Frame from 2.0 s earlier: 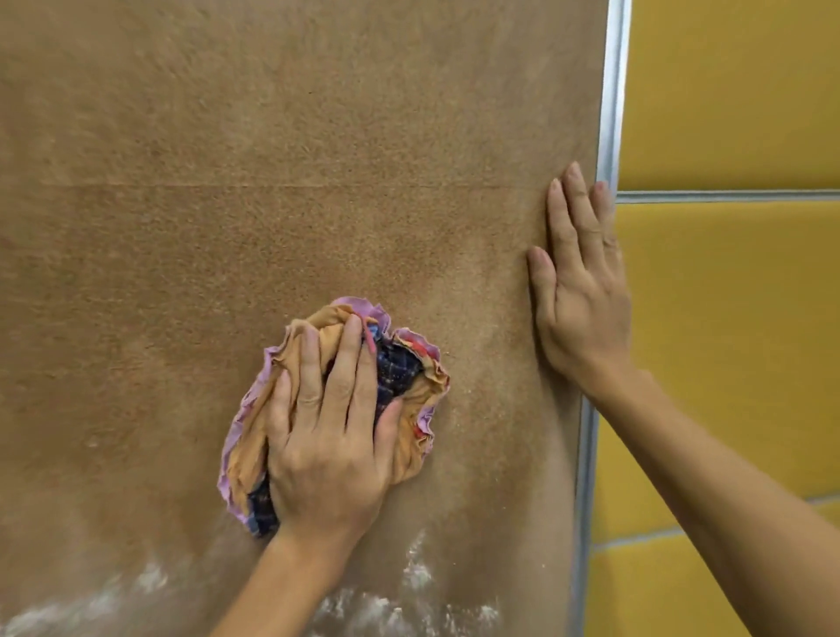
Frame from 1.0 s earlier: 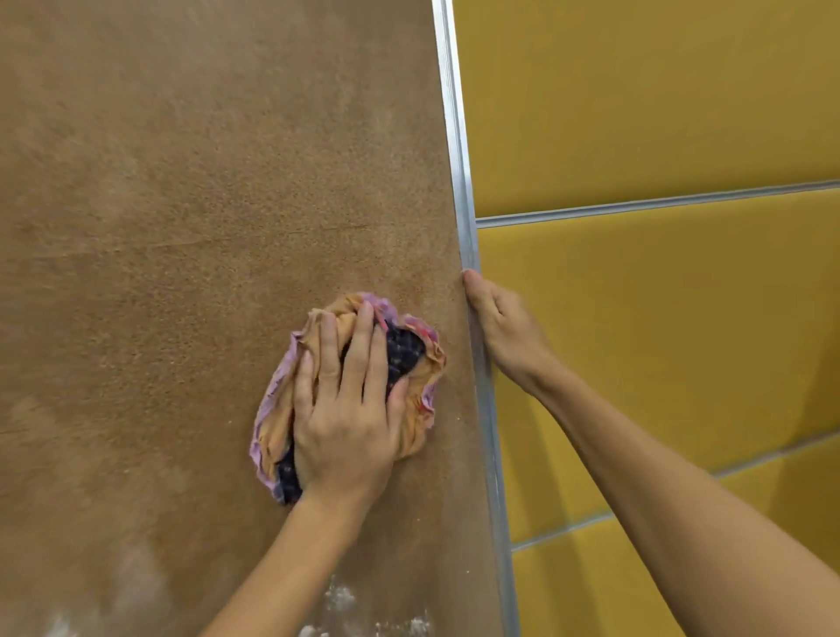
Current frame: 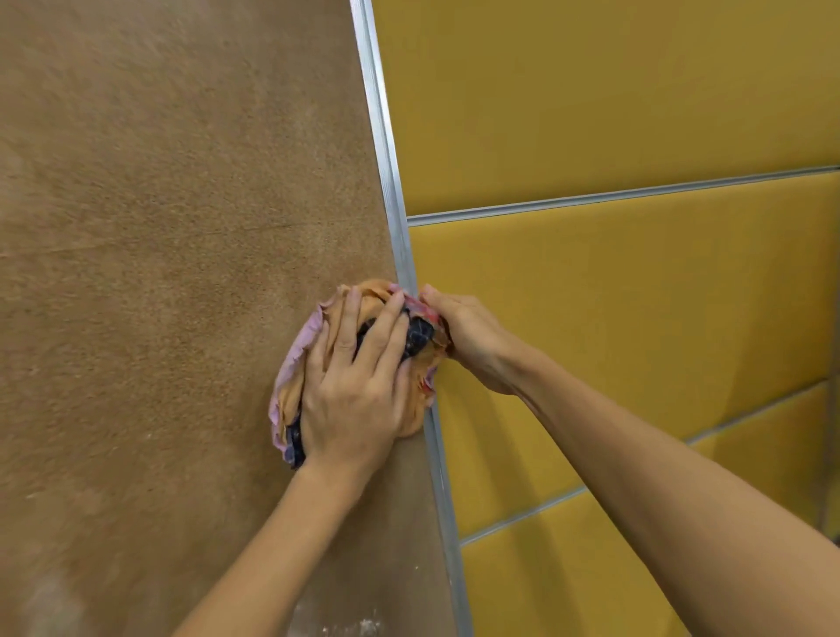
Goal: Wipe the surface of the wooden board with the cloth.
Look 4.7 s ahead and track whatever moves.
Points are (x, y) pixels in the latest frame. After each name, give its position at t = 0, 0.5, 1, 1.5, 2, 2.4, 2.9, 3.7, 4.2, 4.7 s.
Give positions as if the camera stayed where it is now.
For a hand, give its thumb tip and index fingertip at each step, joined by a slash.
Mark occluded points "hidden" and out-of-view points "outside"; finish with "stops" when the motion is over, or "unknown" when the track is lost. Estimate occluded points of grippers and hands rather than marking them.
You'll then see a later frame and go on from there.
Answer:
round orange and navy plaid cloth with pink trim: (357, 369) (381, 353) (399, 406) (400, 326) (407, 323) (444, 540) (346, 515) (400, 529) (388, 528) (323, 537)
left hand: (394, 351)/(388, 305) (411, 320)/(395, 284) (324, 308)/(321, 274) (261, 351)/(247, 297) (261, 356)/(245, 300) (262, 355)/(246, 299) (233, 495)/(218, 451) (230, 522)/(212, 483) (230, 522)/(211, 481) (188, 543)/(187, 498)
right hand: (422, 287)/(394, 316) (442, 308)/(441, 303) (373, 391)/(426, 333) (370, 309)/(403, 259) (375, 302)/(400, 255) (418, 526)/(435, 471) (318, 530)/(326, 469) (402, 507)/(433, 459) (388, 506)/(419, 459) (314, 527)/(330, 475)

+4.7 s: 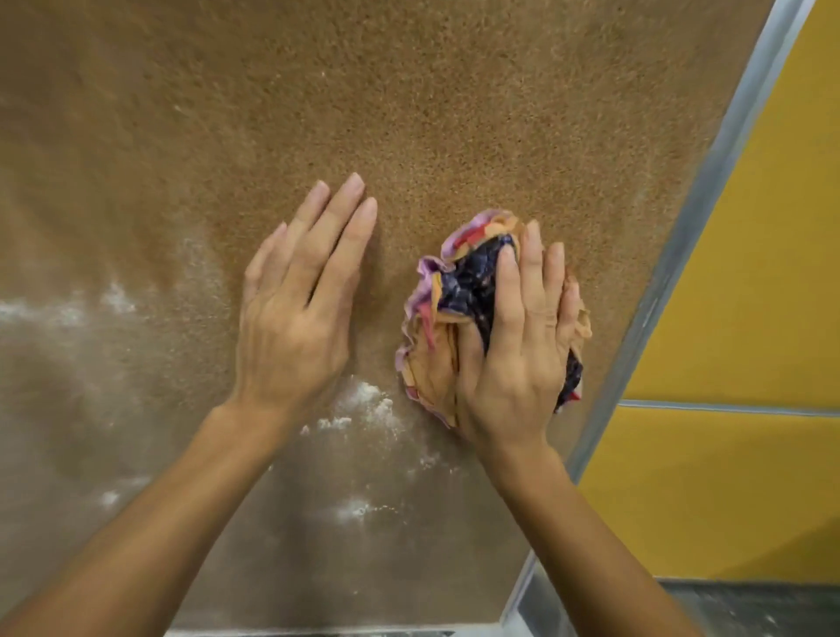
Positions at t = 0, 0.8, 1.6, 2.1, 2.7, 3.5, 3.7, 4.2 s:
round orange and navy plaid cloth with pink trim: (488, 319) (386, 418) (290, 462) (241, 415) (149, 298) (6, 313) outside outside
left hand: (334, 263)/(346, 203) (222, 309)/(237, 262) (162, 349)/(158, 289) (1, 344)/outside outside outside outside outside
right hand: (481, 303)/(519, 248) (386, 406)/(402, 350) (257, 466)/(253, 412) (235, 401)/(234, 343) (135, 286)/(167, 222) (1, 301)/outside outside outside

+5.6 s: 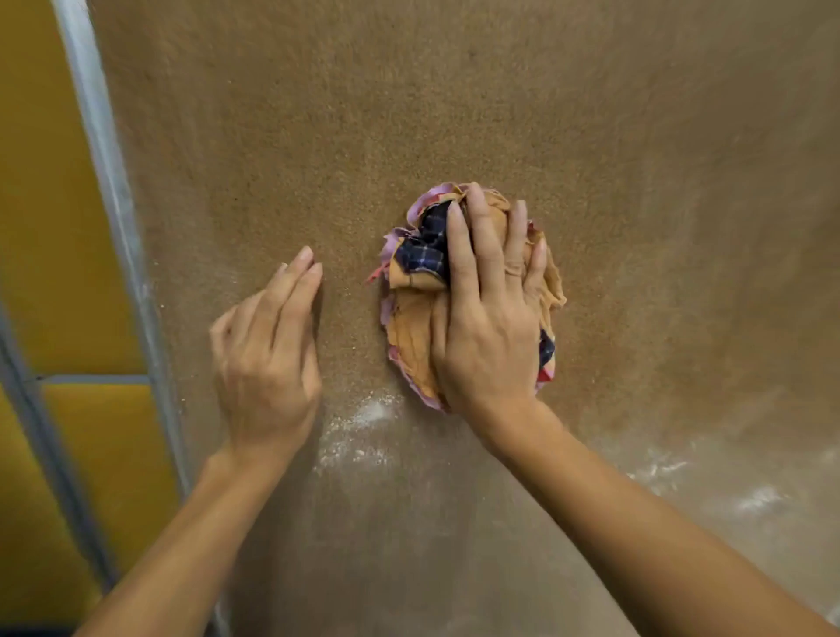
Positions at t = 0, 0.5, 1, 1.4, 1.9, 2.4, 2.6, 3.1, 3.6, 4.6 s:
round orange and navy plaid cloth with pink trim: (470, 298) (378, 360) (372, 385) (308, 386) (253, 370) (236, 386) (235, 373) (251, 402) (246, 410) (278, 474)
left hand: (298, 312)/(310, 267) (256, 314)/(275, 269) (244, 297)/(255, 239) (142, 298)/(113, 283) (107, 329)/(124, 288) (114, 332)/(133, 283) (102, 320)/(135, 289) (66, 304)/(138, 286) (136, 322)/(144, 296) (144, 391)/(127, 347)
right hand: (454, 276)/(467, 212) (344, 357)/(357, 295) (314, 395)/(318, 324) (251, 401)/(263, 326) (194, 394)/(193, 323) (170, 399)/(175, 336) (162, 384)/(171, 321) (194, 414)/(191, 374) (171, 418)/(188, 369) (250, 474)/(234, 425)

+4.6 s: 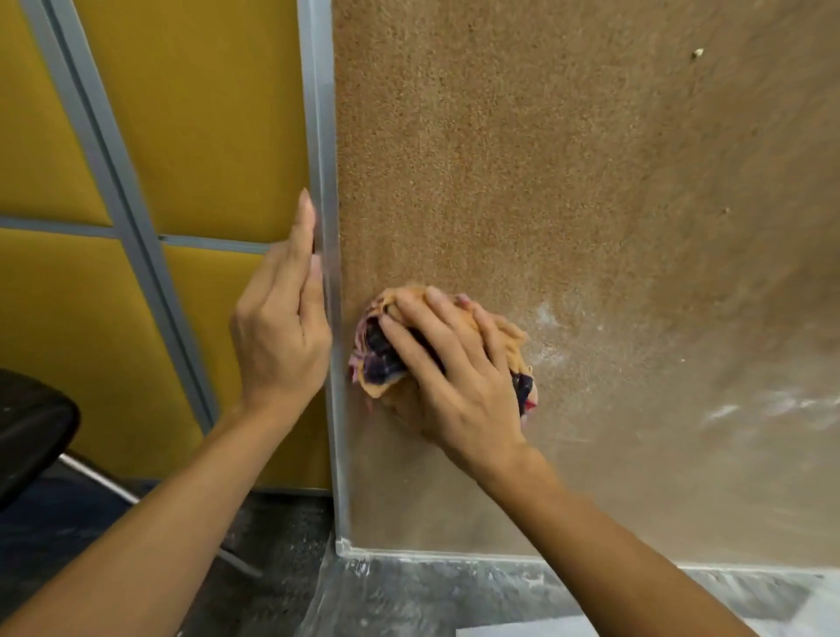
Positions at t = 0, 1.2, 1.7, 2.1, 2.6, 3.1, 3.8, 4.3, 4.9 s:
round orange and navy plaid cloth with pink trim: (441, 361) (389, 448) (424, 449) (534, 398) (504, 394) (588, 412) (638, 364) (720, 401) (754, 406)
left hand: (303, 255)/(286, 198) (321, 306)/(328, 316) (330, 262)/(307, 221) (456, 219)/(471, 164) (438, 254)/(469, 203) (490, 300)/(471, 241) (550, 305)/(496, 243) (665, 304)/(672, 253) (683, 323)/(689, 273)
right hand: (402, 359)/(398, 304) (352, 433)/(349, 399) (390, 446)/(372, 412) (573, 347)/(555, 311) (482, 398)/(485, 352) (555, 420)/(553, 377) (594, 370)/(632, 318) (691, 406)/(694, 362) (734, 407)/(731, 362)

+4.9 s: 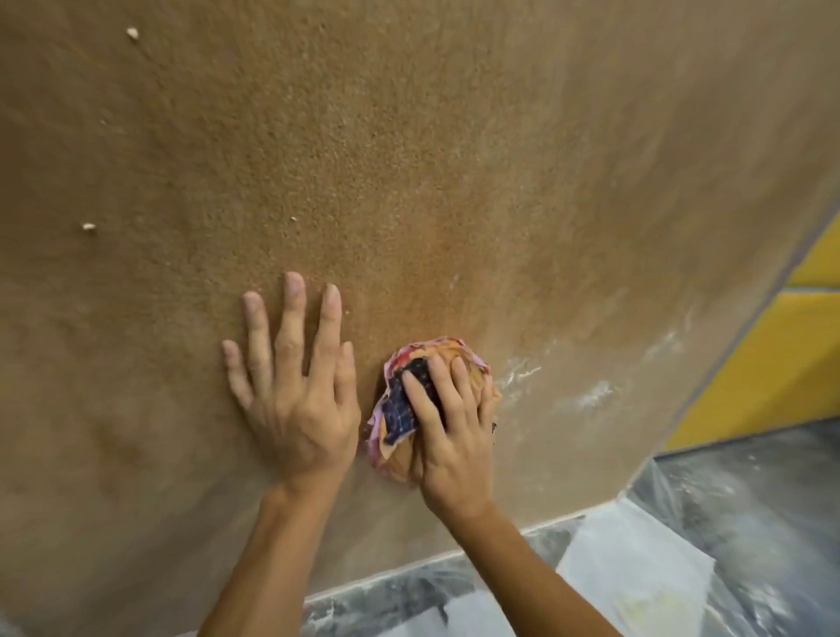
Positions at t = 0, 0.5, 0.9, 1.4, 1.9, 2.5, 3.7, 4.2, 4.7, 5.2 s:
round orange and navy plaid cloth with pink trim: (429, 407) (483, 390) (499, 409) (521, 389) (520, 373) (530, 402) (584, 386) (678, 294) (673, 305) (722, 286)
left hand: (336, 338)/(320, 286) (352, 339)/(315, 290) (377, 345)/(321, 296) (523, 409)/(531, 379) (551, 379)/(515, 325) (548, 381)/(565, 342) (592, 389)/(607, 350) (693, 301)/(711, 255) (699, 323)/(701, 269) (742, 289)/(753, 245)
right hand: (412, 411)/(411, 365) (463, 383)/(467, 342) (471, 414)/(469, 368) (498, 390)/(494, 360) (635, 306)/(634, 269) (650, 296)/(659, 253) (758, 259)/(815, 232) (747, 298)/(738, 311) (766, 291)/(733, 308) (777, 287)/(727, 310)

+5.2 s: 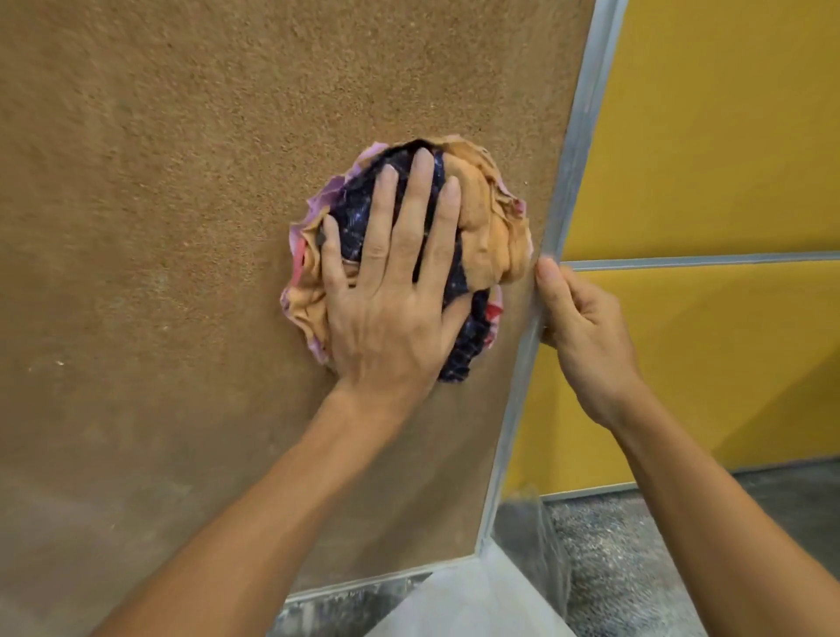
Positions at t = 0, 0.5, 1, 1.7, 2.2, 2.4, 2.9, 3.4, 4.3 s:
round orange and navy plaid cloth with pink trim: (409, 259) (471, 281) (470, 337) (441, 488) (453, 492) (416, 510) (444, 512) (420, 545) (330, 467)
left hand: (464, 262)/(434, 184) (510, 293)/(522, 214) (506, 346)/(525, 284) (457, 501)/(492, 457) (389, 486)/(418, 437) (279, 415)/(265, 365) (277, 384)/(260, 334) (283, 386)/(264, 331) (271, 389)/(268, 343)
right hand: (542, 255)/(516, 296) (550, 287)/(509, 308) (567, 272)/(509, 290) (544, 408)/(514, 395) (434, 486)/(466, 471) (414, 459)/(480, 435) (453, 491)/(488, 495) (444, 527)/(441, 521) (316, 459)/(324, 446)

